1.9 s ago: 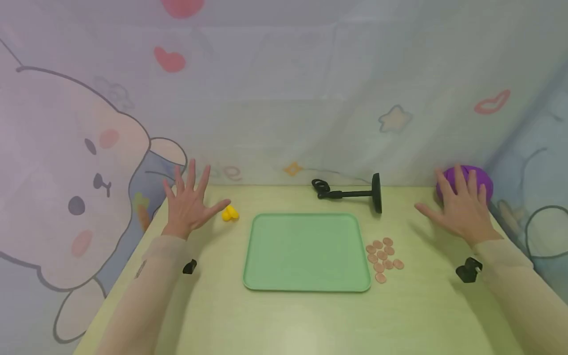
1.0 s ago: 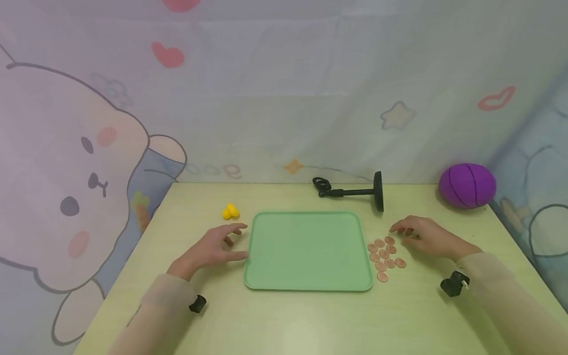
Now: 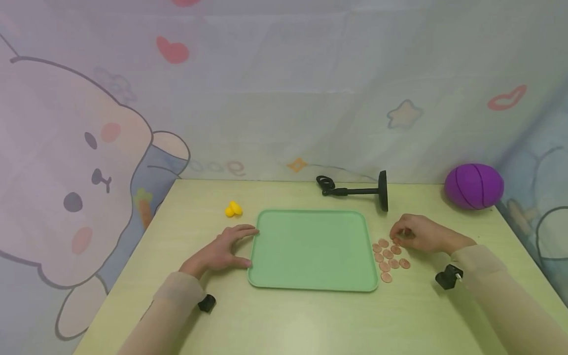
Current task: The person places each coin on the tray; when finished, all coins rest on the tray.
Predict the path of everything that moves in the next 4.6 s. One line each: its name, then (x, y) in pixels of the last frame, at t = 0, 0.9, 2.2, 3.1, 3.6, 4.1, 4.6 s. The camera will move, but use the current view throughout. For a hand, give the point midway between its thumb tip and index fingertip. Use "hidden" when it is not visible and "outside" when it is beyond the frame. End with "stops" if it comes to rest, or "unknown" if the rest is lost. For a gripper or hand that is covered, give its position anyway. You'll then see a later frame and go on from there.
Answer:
copper coin: (396, 241) (389, 237) (323, 234) (314, 238) (303, 235) (295, 231) (295, 230)
right hand: (386, 237) (378, 234) (317, 233) (308, 236) (299, 231) (291, 227) (308, 226)

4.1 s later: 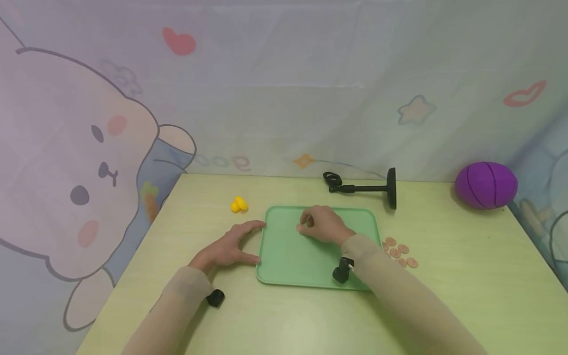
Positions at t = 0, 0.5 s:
right hand: (297, 224) (314, 224)

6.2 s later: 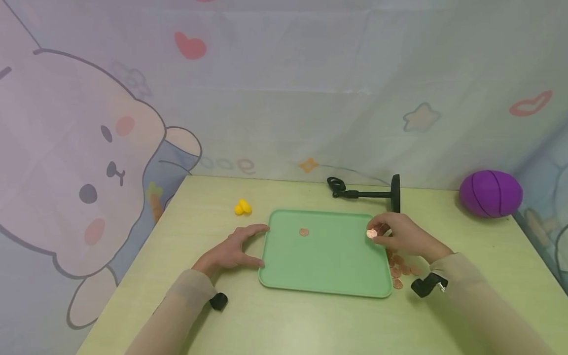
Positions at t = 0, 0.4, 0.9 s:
copper coin: (372, 234) (346, 233) (328, 234)
right hand: (362, 231) (338, 231) (321, 232)

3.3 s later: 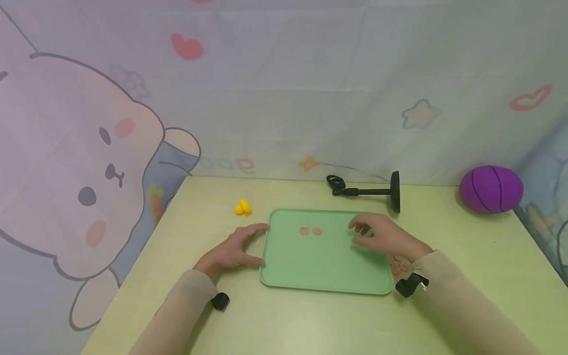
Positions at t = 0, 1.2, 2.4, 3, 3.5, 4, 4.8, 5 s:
right hand: (345, 230) (385, 242) (390, 240) stops

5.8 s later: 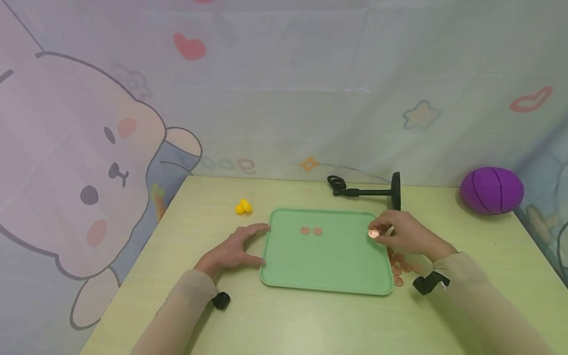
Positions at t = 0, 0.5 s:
copper coin: (374, 234) (352, 233)
right hand: (364, 231) (343, 231)

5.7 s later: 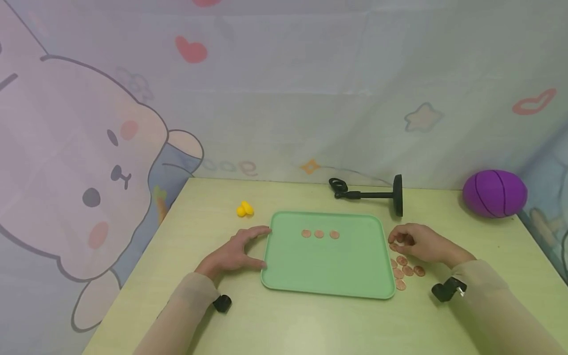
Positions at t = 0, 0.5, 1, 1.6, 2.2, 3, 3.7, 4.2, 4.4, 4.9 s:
copper coin: (394, 247) (395, 246) (396, 246) (396, 244) (398, 241) (400, 244) (390, 236) (360, 235) (348, 237) (325, 243)
right hand: (382, 242) (386, 242) (386, 242) (387, 241) (387, 239) (387, 242) (379, 234) (353, 233) (341, 235) (319, 242)

